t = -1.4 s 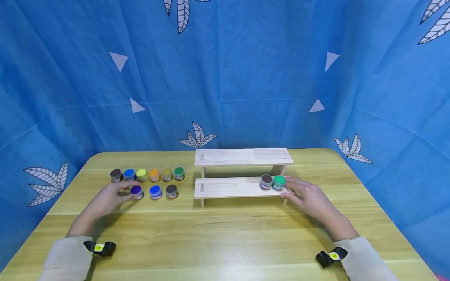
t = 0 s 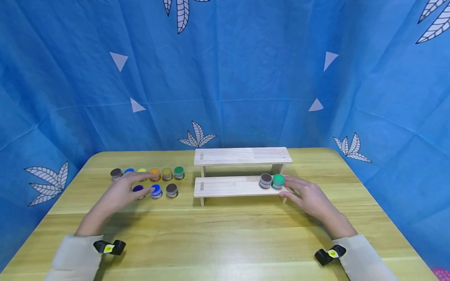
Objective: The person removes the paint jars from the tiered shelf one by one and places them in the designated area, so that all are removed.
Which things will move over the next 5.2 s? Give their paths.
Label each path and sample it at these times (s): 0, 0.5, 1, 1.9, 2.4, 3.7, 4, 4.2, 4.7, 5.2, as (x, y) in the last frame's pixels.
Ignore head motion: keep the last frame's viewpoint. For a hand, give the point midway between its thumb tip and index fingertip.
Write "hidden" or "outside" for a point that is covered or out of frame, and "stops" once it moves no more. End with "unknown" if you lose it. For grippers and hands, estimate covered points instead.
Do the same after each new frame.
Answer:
brown-lidded paint jar: (265, 181) (265, 181) (265, 181) (265, 181) (265, 181) (255, 182) (245, 181) (235, 180) (206, 180) (181, 179)
left hand: (158, 182) (183, 180) (213, 180) (250, 179) (263, 179) (261, 181) (250, 181) (241, 180) (214, 178) (189, 177)

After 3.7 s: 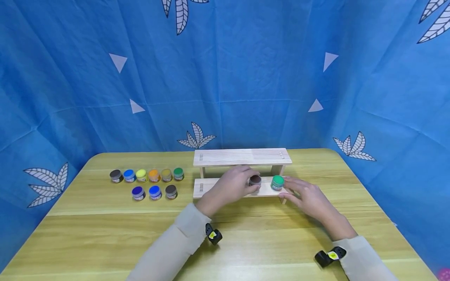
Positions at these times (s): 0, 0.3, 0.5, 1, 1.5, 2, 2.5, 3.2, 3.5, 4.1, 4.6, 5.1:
brown-lidded paint jar: (255, 183) (245, 182) (235, 181) (206, 180) (181, 179) (156, 180) (135, 180) (120, 186) (121, 190) stops
left hand: (260, 181) (250, 181) (240, 180) (213, 178) (188, 178) (164, 177) (142, 177) (127, 182) (127, 187) (128, 188) (130, 181) (148, 181)

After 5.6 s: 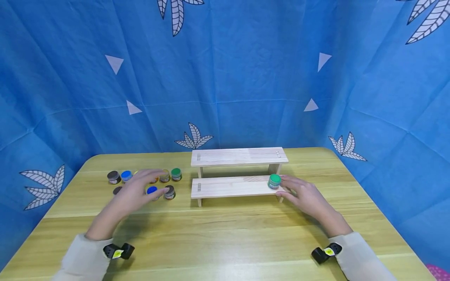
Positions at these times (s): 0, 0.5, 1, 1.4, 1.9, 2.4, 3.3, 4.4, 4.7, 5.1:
green-lidded paint jar: (274, 181) (274, 181) (274, 181) (274, 181) (274, 181) (275, 181) (265, 182) (220, 181) (202, 180) (177, 179)
left hand: (171, 182) (207, 184) (234, 183) (251, 180) (267, 178) (276, 179) (270, 180) (226, 179) (208, 178) (183, 177)

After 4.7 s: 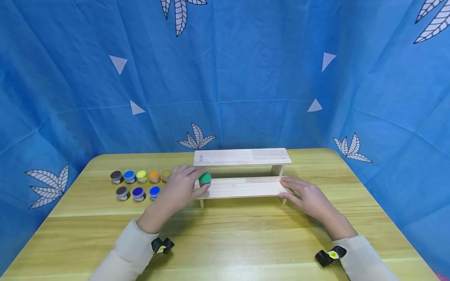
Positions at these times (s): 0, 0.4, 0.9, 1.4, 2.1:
green-lidded paint jar: (205, 180) (179, 179) (143, 178) (114, 182) (105, 194)
left hand: (211, 178) (185, 177) (150, 175) (122, 179) (113, 190)

